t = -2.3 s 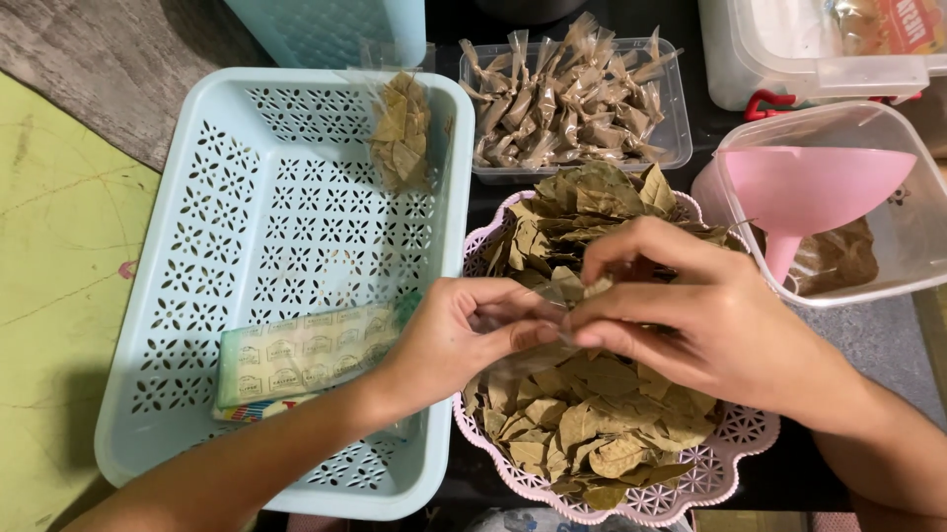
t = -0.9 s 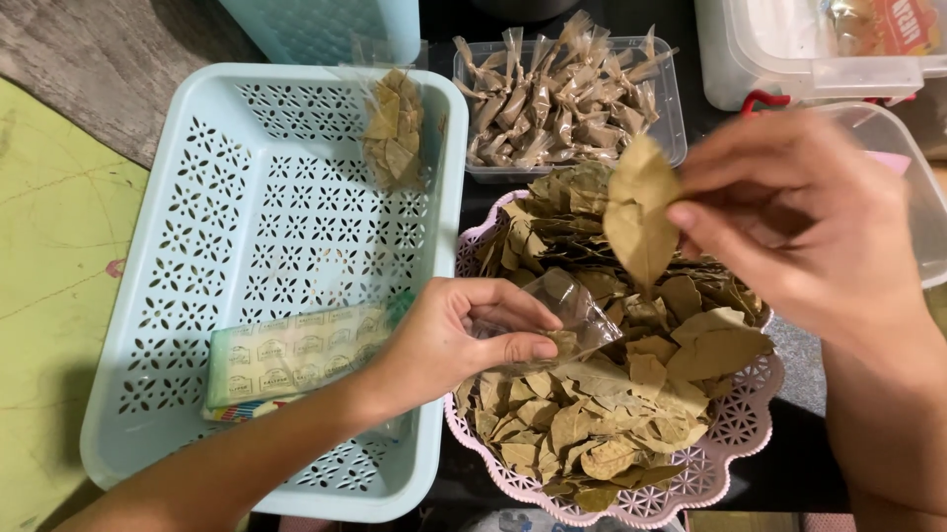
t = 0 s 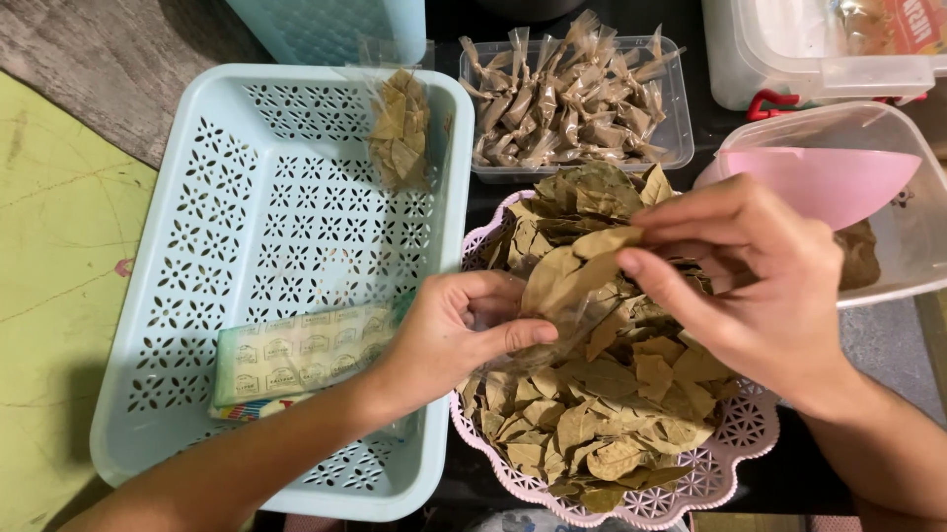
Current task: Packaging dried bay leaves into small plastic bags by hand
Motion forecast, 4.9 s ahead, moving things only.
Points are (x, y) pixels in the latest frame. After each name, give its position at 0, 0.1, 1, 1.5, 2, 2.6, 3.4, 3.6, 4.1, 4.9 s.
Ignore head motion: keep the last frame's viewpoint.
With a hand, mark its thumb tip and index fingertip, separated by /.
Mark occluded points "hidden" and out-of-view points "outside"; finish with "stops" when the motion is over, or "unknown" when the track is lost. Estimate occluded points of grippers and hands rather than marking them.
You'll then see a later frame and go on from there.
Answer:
small bunch of tan bay leaves: (574, 272) (566, 281) (555, 306) (556, 316) (557, 316) hidden hidden hidden hidden hidden
narrow brown bay leaf: hidden hidden hidden hidden (613, 231) (595, 252) hidden hidden hidden hidden
right hand: (629, 257)/(654, 219) (613, 270)/(636, 237) (638, 235)/(614, 217) (599, 237)/(589, 199) (638, 231)/(632, 218) (628, 256)/(625, 222) (623, 228)/(592, 222) (620, 212)/(609, 184) (599, 244)/(594, 218) (638, 217)/(636, 206)

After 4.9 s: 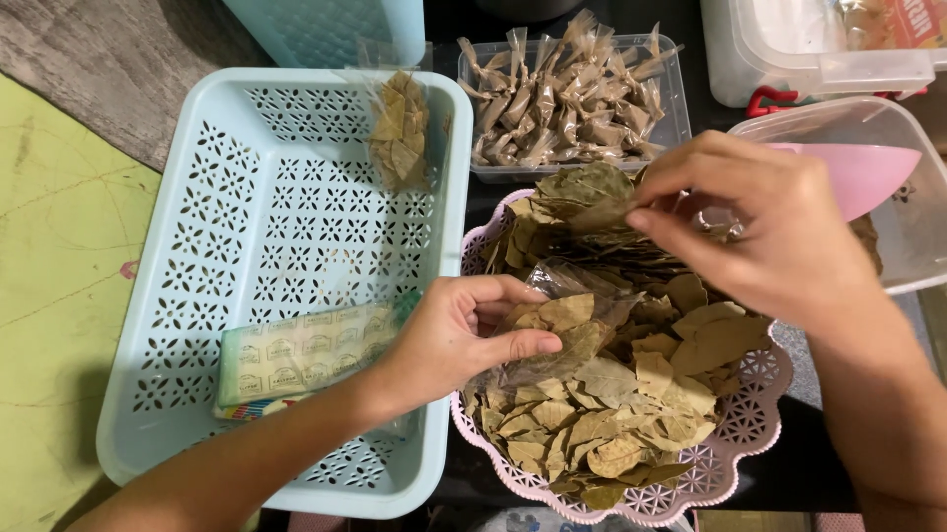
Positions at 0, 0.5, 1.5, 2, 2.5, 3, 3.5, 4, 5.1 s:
large olive-green bay leaf: (618, 214) (663, 244) (650, 253) (610, 270) (607, 251) (573, 282) (556, 299) hidden hidden
right hand: (636, 215)/(634, 204) (683, 206)/(666, 191) (683, 265)/(668, 203) (653, 277)/(681, 208) (659, 238)/(681, 200) (626, 263)/(602, 237) (581, 309)/(571, 285) (583, 290)/(572, 265) (613, 214)/(592, 195)

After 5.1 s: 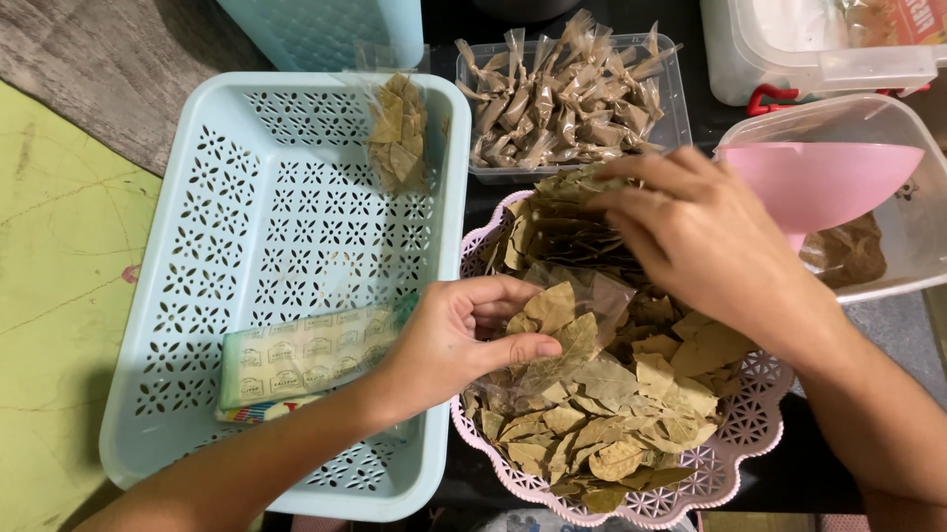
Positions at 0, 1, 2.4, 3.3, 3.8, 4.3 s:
small clear plastic bag: (559, 334) (560, 335) (561, 341) (559, 340) (559, 340) (549, 352)
bunch of yellowish bay leaves: hidden (678, 190) (582, 301) (566, 296) (561, 298) (540, 325)
right hand: (612, 215)/(591, 196) (709, 168)/(762, 104) (615, 254)/(609, 235) (607, 255)/(602, 242) (604, 253)/(593, 245) (573, 320)/(559, 296)

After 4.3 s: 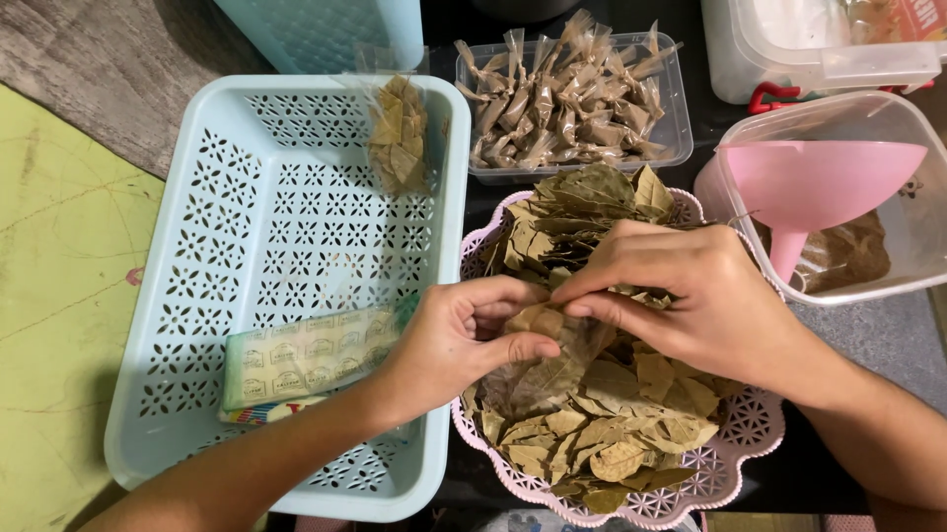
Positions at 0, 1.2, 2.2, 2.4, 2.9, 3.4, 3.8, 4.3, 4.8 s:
small clear plastic bag: (547, 352) (550, 308) (567, 306) (563, 293) (554, 290) stops
left hand: (548, 356)/(557, 318) (543, 342)/(546, 324) (536, 322)/(549, 306) (529, 314)/(537, 284) (520, 301)/(533, 291) stops
right hand: (571, 320)/(557, 296) (592, 289)/(561, 259) (633, 236)/(617, 235) (640, 220)/(630, 209) (621, 285)/(605, 265) (609, 251)/(596, 230) (638, 213)/(629, 204) (624, 296)/(600, 281) (626, 302)/(606, 289)

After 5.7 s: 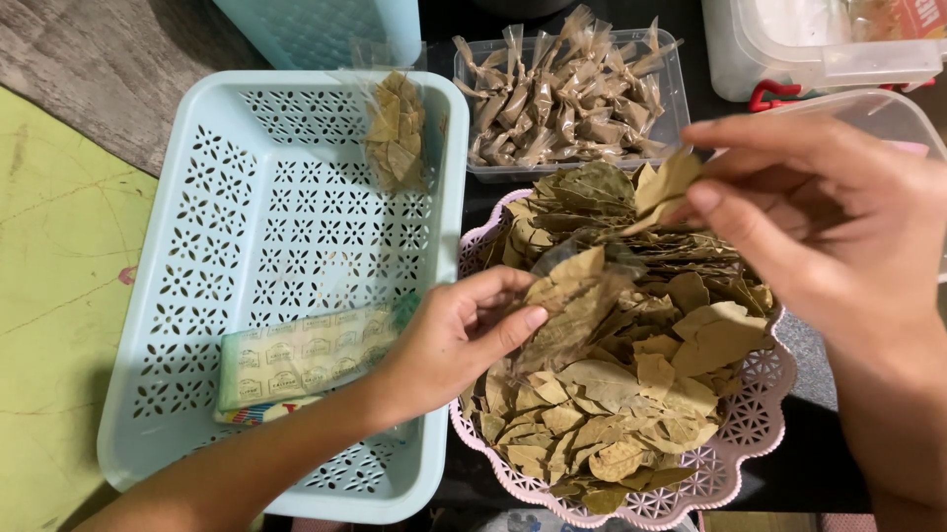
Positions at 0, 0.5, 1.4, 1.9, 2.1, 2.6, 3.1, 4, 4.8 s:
small clear plastic bag: (567, 310) (562, 321) (562, 321) (562, 326) (559, 326) (554, 329) (553, 325) (558, 315) (539, 332)
small pale bay leaves: (663, 192) (574, 264) (565, 291) (562, 281) (559, 278) (557, 280) (554, 278) (570, 267) (561, 281)
left hand: (537, 326)/(549, 310) (540, 331)/(550, 310) (547, 330)/(557, 303) (545, 337)/(555, 309) (544, 334)/(551, 293) (543, 333)/(552, 300) (546, 332)/(556, 309) (535, 324)/(561, 291) (524, 310)/(555, 309)
right hand: (693, 195)/(692, 132) (599, 275)/(615, 237) (593, 287)/(577, 268) (601, 276)/(588, 268) (592, 273)/(580, 264) (590, 295)/(576, 283) (580, 309)/(567, 296) (598, 313)/(556, 291) (626, 313)/(539, 315)

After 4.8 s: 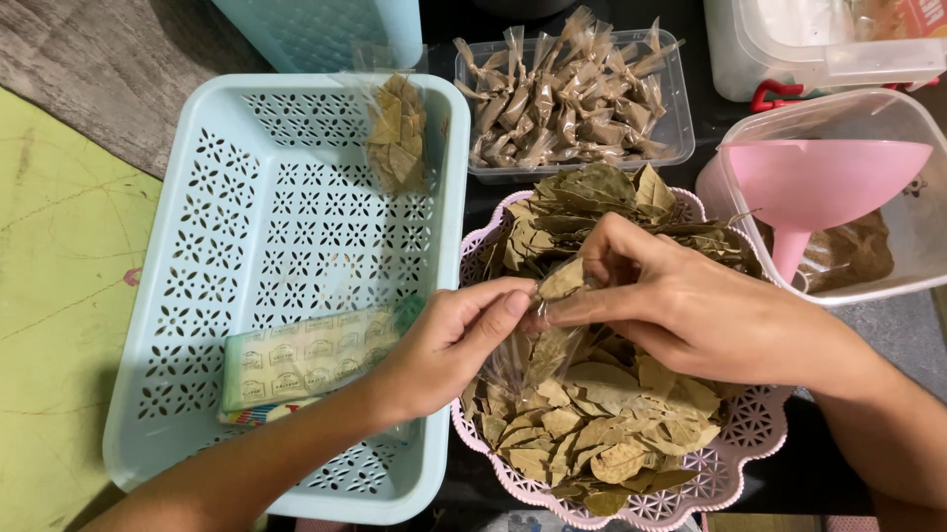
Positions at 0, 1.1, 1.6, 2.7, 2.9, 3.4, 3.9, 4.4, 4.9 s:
small clear plastic bag: (540, 334) (566, 331) (590, 308) (383, 155) (391, 154) (388, 148) (392, 154) (404, 138) (407, 165)
left hand: (524, 312)/(556, 310) (536, 331)/(555, 303) (535, 314)/(549, 309) (351, 155)/(355, 136) (370, 157)/(370, 148) (363, 145)/(365, 138) (397, 209)/(341, 141) (402, 193)/(374, 138) (405, 259)/(397, 228)
right hand: (627, 314)/(540, 316) (605, 321)/(599, 307) (630, 264)/(618, 241) (624, 251)/(608, 218) (615, 265)/(595, 250) (598, 303)/(578, 282) (598, 313)/(579, 284) (595, 315)/(579, 289) (594, 322)/(576, 294)

